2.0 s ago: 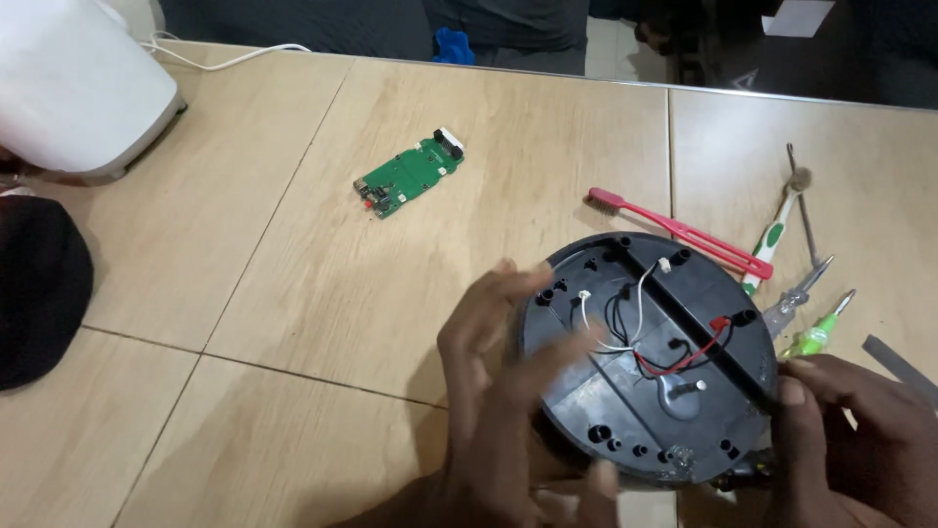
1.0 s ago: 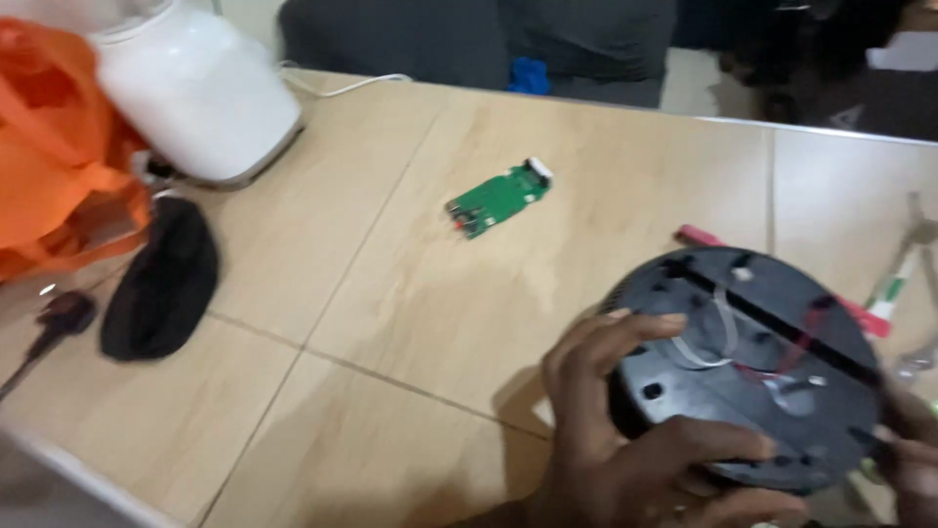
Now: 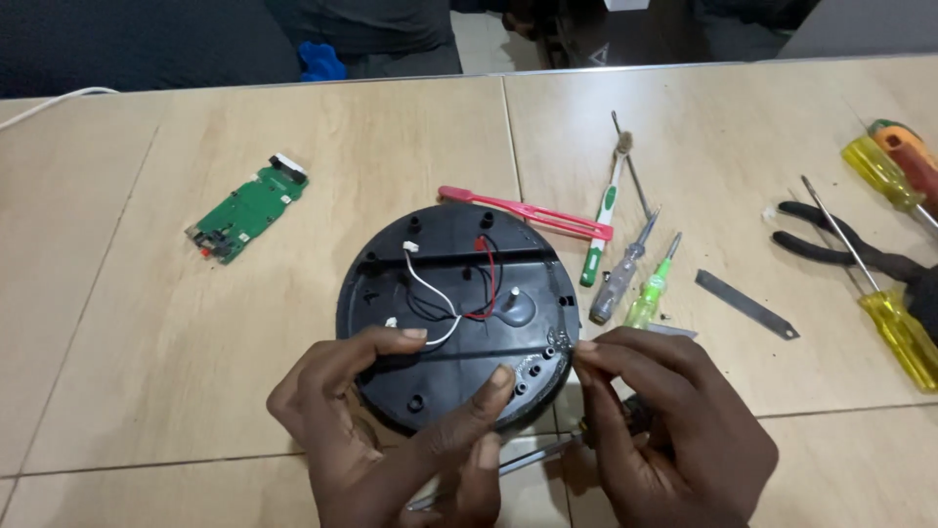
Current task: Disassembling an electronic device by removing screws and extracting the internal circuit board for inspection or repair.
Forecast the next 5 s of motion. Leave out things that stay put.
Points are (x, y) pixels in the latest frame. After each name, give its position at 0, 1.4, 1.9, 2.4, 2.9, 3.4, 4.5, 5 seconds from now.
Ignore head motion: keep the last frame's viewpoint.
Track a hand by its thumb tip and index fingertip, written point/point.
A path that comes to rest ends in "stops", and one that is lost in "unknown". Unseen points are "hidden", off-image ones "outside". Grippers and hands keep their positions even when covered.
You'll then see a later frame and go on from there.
round black plastic device housing with wires: (457, 318) (469, 320) (467, 323) (466, 321) (462, 321) (462, 312) (483, 330) (450, 325)
left hand: (478, 396)/(506, 368) (520, 414)/(485, 392) (493, 401)/(483, 384) (447, 391)/(443, 376) (417, 392)/(427, 346) (492, 428)/(347, 264) (325, 388)/(343, 237) (258, 232)/(134, 176)
right hand: (590, 359)/(587, 342) (576, 422)/(545, 390) (578, 421)/(548, 392) (565, 418)/(542, 391) (654, 348)/(653, 341) (625, 346)/(623, 336) (660, 339)/(636, 311) unknown

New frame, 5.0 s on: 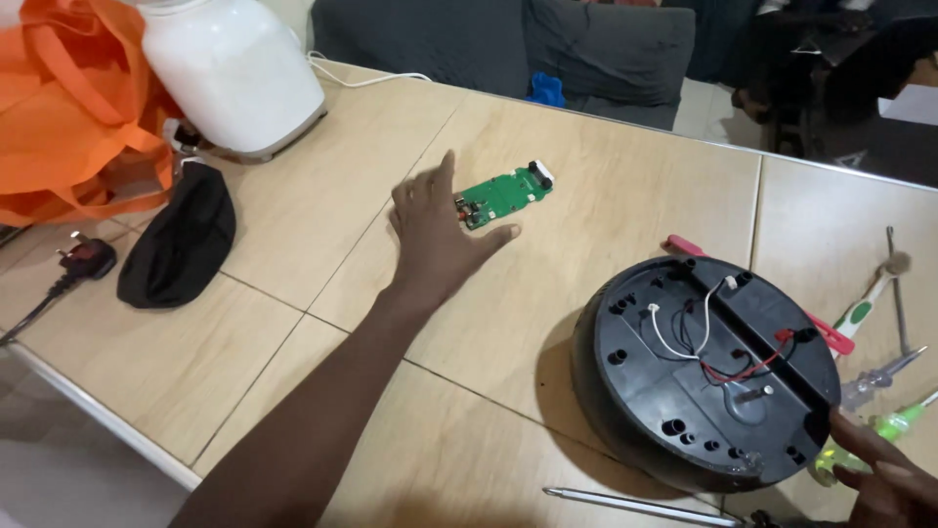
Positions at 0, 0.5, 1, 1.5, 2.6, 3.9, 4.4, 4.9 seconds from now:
green circuit board: (503, 195) (549, 190) (633, 331) (627, 343) (700, 340) (709, 348) (690, 352) (693, 345)
left hand: (519, 229)/(456, 158) (569, 225)/(524, 145) (655, 419)/(682, 361) (726, 447)/(748, 474) (718, 455)/(725, 404) (759, 508)/(763, 420) (737, 464)/(739, 391) (714, 435)/(711, 363)

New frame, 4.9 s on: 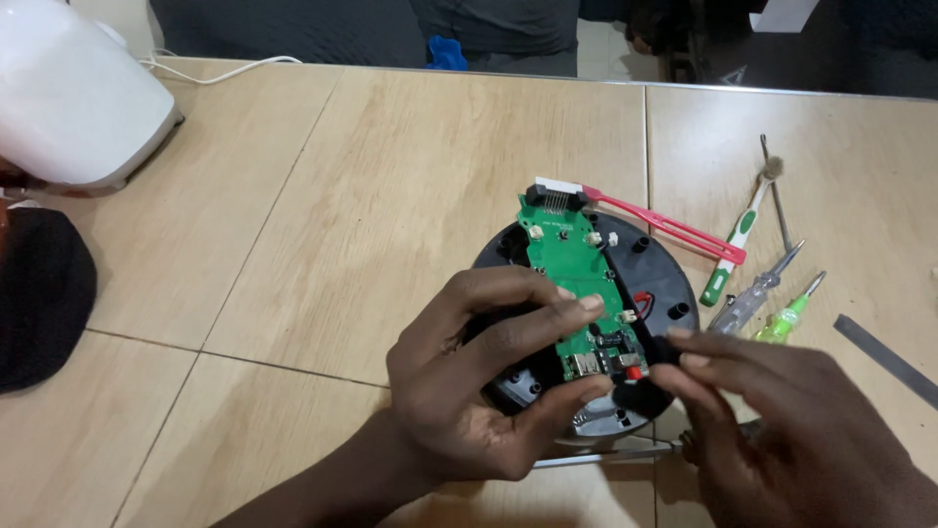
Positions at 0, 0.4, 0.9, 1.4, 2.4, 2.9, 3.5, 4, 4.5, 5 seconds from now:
green circuit board: (577, 286) (565, 280) (569, 277) (583, 299) (575, 303) (575, 291) (619, 304) (619, 305) (605, 297) (602, 306)
left hand: (603, 376)/(587, 303) (557, 381)/(538, 319) (596, 392)/(557, 330) (630, 411)/(591, 367) (616, 399)/(584, 364) (621, 399)/(591, 373) (485, 292)/(494, 247) (515, 306)/(517, 246) (525, 277)/(521, 263) (522, 294)/(514, 286)
right hand: (664, 387)/(653, 359) (756, 271)/(765, 267) (707, 337)/(695, 312) (696, 306)/(671, 280) (650, 370)/(651, 323) (643, 269)/(635, 210) (623, 234)/(623, 210) (625, 227)/(620, 204) (607, 223)/(587, 201) (579, 231)/(566, 201)

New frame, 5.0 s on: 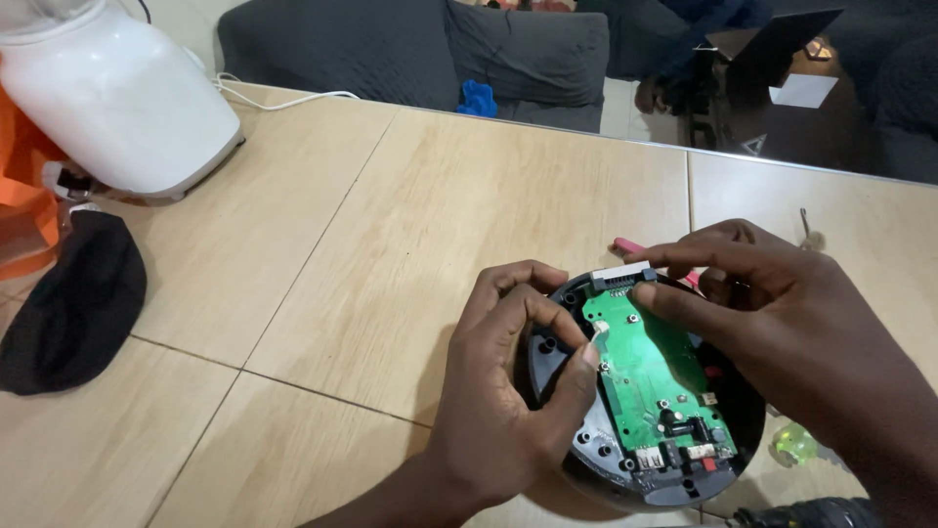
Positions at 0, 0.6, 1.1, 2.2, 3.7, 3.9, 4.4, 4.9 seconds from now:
left hand: (587, 354)/(578, 346) (589, 364)/(579, 355) (582, 371)/(571, 355) (564, 350)/(587, 314) (584, 350)/(581, 326) (584, 345)/(584, 324) (588, 348)/(587, 332) (591, 348)/(592, 328)
right hand: (636, 294)/(620, 263) (634, 302)/(622, 239) (635, 303)/(639, 264) (640, 313)/(629, 263) (616, 334)/(610, 319) stops

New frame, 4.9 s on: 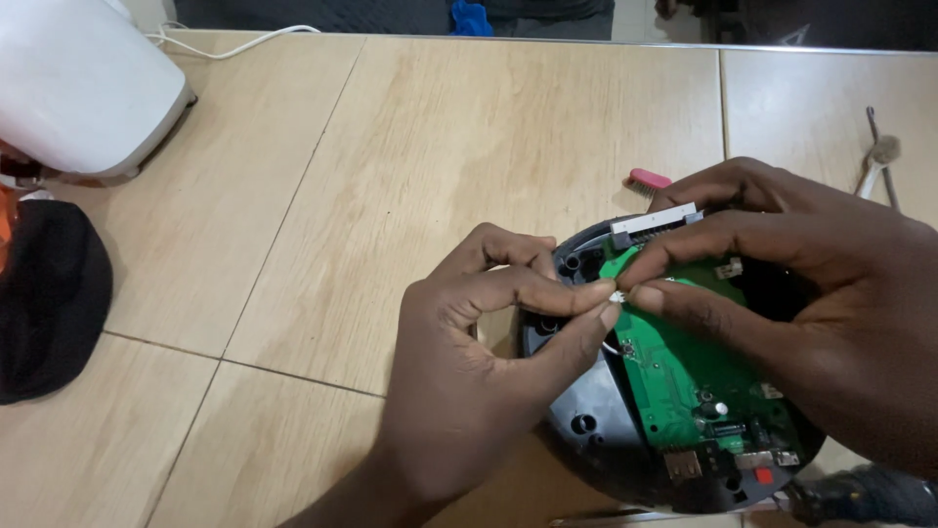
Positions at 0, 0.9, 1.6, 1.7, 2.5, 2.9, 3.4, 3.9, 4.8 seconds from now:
round black plastic device housing with wires: (671, 359) (666, 359) (671, 363) (668, 368) (680, 362) (686, 364) (687, 366) (688, 366) (704, 372)
green circuit board: (684, 348) (683, 346) (680, 349) (679, 351) (685, 350) (689, 352) (689, 355) (694, 353) (706, 358)
left hand: (612, 314)/(612, 288) (588, 307)/(589, 270) (588, 305)/(595, 274) (574, 291)/(597, 269) (628, 304)/(610, 218) (633, 305)/(619, 224) (632, 310)/(616, 223) (641, 311)/(626, 218) (695, 377)/(648, 206)
right hand: (644, 282)/(626, 268) (633, 282)/(629, 267) (642, 274)/(633, 265) (685, 281)/(648, 270) (720, 254)/(706, 255) (729, 254)/(727, 269) (732, 261)/(742, 282) (733, 258)/(735, 289) (801, 296)/(766, 304)

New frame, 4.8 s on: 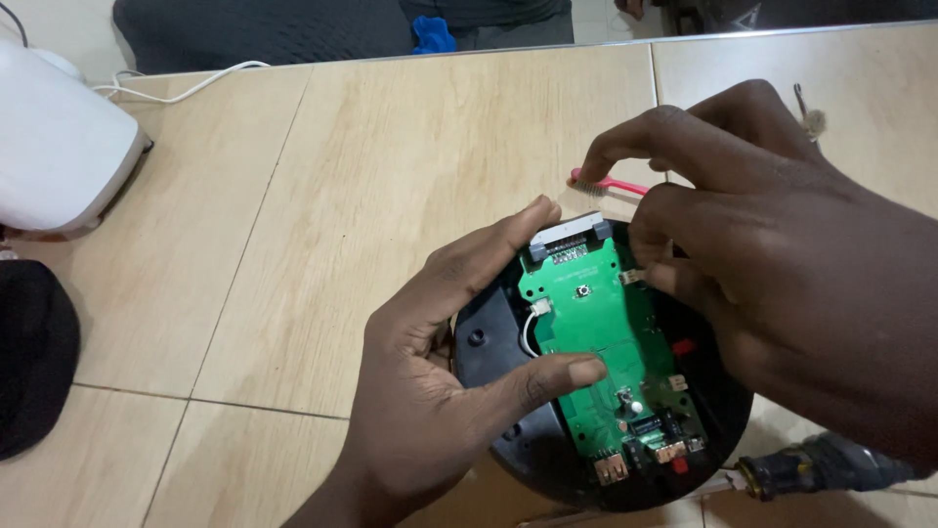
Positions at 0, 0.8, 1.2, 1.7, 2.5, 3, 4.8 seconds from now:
left hand: (593, 368)/(542, 207) (584, 354)/(543, 206) (552, 357)/(540, 208) (554, 363)/(537, 219) (555, 359)/(535, 226) outside/(568, 222) (659, 486)/(532, 221)
right hand: (714, 276)/(680, 287) (657, 271)/(654, 268) (653, 278)/(653, 283) (644, 268)/(642, 280) (676, 289)/(673, 270) (688, 357)/(697, 344) unknown

